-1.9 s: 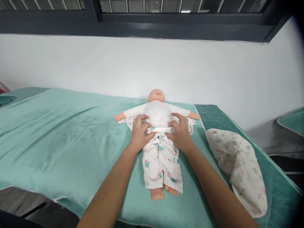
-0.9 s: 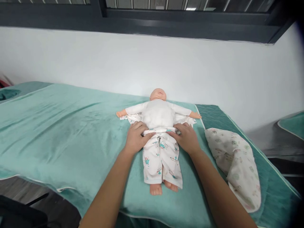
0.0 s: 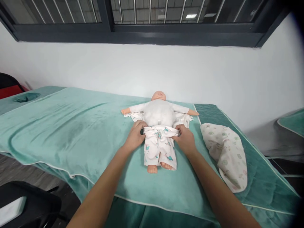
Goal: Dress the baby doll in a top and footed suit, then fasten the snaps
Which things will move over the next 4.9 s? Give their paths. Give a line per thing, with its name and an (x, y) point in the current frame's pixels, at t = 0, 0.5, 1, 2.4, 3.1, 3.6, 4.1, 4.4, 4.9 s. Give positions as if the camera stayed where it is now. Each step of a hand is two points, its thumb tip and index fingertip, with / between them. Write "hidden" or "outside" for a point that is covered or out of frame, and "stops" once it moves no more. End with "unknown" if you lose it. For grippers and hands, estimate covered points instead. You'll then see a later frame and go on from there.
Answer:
white baby pants with teal print: (160, 146) (160, 135) (160, 139) (162, 142) (170, 159) (165, 146) (163, 142) (164, 149) (196, 125)
left hand: (145, 133)/(148, 129) (147, 125)/(149, 122) (150, 142)/(151, 130) (158, 148)/(159, 136) (146, 177)/(151, 154) (162, 127)/(138, 121) (152, 106)/(139, 102) (193, 94)/(179, 87) (203, 161)/(189, 135)
right hand: (172, 133)/(175, 131) (169, 128)/(169, 123) (169, 132)/(170, 129) (170, 149)/(173, 143) (219, 175)/(209, 153) unknown

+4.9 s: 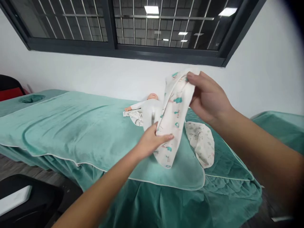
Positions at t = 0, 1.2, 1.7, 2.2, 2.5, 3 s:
baby doll with white cloth body: (152, 110) (155, 112) (128, 104) (104, 105) stops
white baby pants with teal print: (173, 117) (135, 143) (135, 143) (135, 143) (135, 143) (141, 129)
white baby top with teal print: (137, 117) (137, 117) (137, 117) (137, 117) (137, 117) (139, 109)
right hand: (188, 76)/(188, 80) (153, 95)/(155, 101) (135, 93)/(138, 99) (114, 95)/(116, 97) (137, 103)/(141, 107) (143, 112)/(144, 114)

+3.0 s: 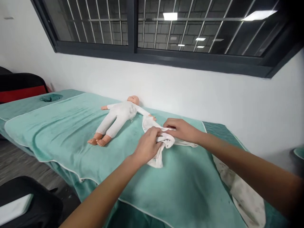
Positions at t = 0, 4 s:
cream printed footed baby suit: (245, 193) (238, 171)
left hand: (158, 143)/(162, 136) (124, 178)/(123, 167)
right hand: (166, 131)/(166, 132) (245, 156)/(244, 152)

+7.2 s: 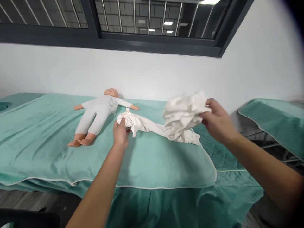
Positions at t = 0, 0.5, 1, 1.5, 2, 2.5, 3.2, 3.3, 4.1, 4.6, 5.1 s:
cream printed baby wrap top: (152, 127) (155, 130) (157, 130) (157, 131) (158, 131) (156, 131) (170, 144) (170, 144) (161, 130) (164, 126) (159, 140)
cream printed footed baby suit: (185, 114) (221, 126) (210, 142) (207, 134) (205, 131) (211, 134) stops
left hand: (127, 118)/(125, 117) (125, 129)/(122, 127) (127, 129)/(125, 127) (128, 129)/(126, 128) (128, 130)/(126, 128) (130, 127)/(129, 124) (175, 119)/(179, 115) (162, 128)/(163, 124) (145, 116)/(143, 114) (129, 107)/(130, 105) (137, 117)/(134, 114)
right hand: (197, 114)/(199, 108) (233, 106)/(241, 97) (208, 150)/(204, 134) (210, 139)/(204, 129) (209, 138)/(204, 128) (176, 132)/(175, 125) (155, 167)/(148, 155) (167, 164)/(160, 155) (183, 108)/(178, 106) (198, 113)/(191, 112) (179, 119)/(177, 116)

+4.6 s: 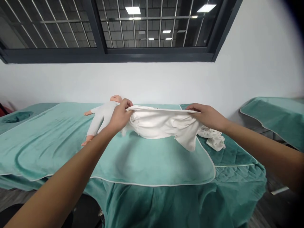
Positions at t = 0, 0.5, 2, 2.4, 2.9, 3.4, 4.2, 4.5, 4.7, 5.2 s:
cream printed baby wrap top: (161, 124) (159, 138) (157, 134) (157, 130) (158, 127) (159, 130) (159, 130) (159, 129) (155, 129) (154, 128)
left hand: (132, 110)/(133, 108) (139, 119)/(137, 116) (149, 122)/(144, 116) (149, 119)/(144, 114) (152, 116)/(148, 110) (153, 118)/(147, 116) (152, 118)/(148, 115) (151, 118)/(150, 115) (137, 127)/(137, 124) (135, 132)/(137, 130)
right hand: (191, 113)/(185, 112) (177, 119)/(175, 117) (162, 122)/(168, 115) (161, 120)/(167, 113) (162, 118)/(169, 110) (162, 120)/(167, 115) (160, 122)/(157, 121) (161, 122)/(157, 120) (161, 122)/(158, 120) (146, 114)/(146, 115)

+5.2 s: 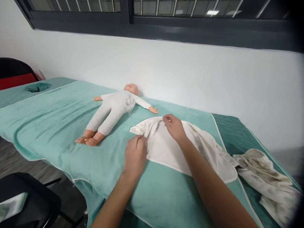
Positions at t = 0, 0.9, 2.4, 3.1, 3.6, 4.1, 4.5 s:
cream printed baby wrap top: (173, 147) (179, 148) (182, 149) (183, 149) (176, 149) (172, 145) (180, 145)
left hand: (143, 143)/(147, 141) (140, 130)/(138, 125) (148, 130)/(149, 128) (165, 149)/(165, 155) (152, 142)/(154, 145) (130, 138)/(131, 133) (149, 145)/(147, 150)
right hand: (165, 118)/(163, 119) (171, 126)/(170, 122) (175, 127)/(174, 124) (174, 123)/(173, 122) (167, 123)/(164, 119) (154, 118)/(152, 112) (150, 129)/(150, 121)

